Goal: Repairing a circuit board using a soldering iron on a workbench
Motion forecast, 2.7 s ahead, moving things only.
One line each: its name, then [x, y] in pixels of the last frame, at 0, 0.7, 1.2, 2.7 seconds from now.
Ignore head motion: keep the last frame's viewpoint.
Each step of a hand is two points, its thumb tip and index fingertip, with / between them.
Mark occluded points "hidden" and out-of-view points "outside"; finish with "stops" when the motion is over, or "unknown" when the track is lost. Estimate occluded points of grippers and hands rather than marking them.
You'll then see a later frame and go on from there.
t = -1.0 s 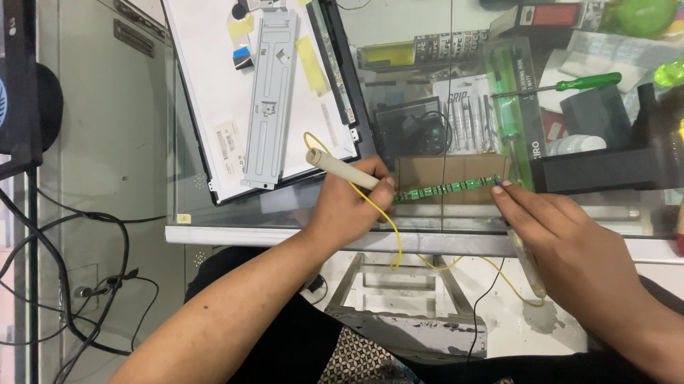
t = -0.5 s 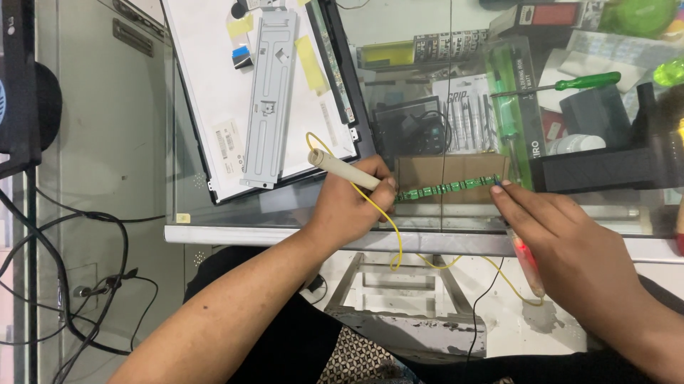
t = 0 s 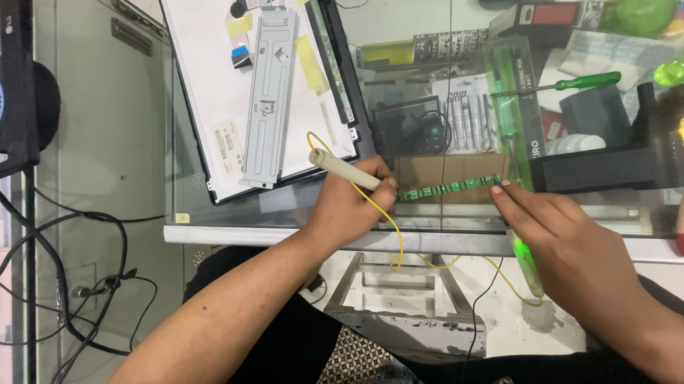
right hand: [557, 242]/[496, 193] [547, 238]/[496, 192] [526, 240]/[496, 191] [553, 241]/[495, 191]

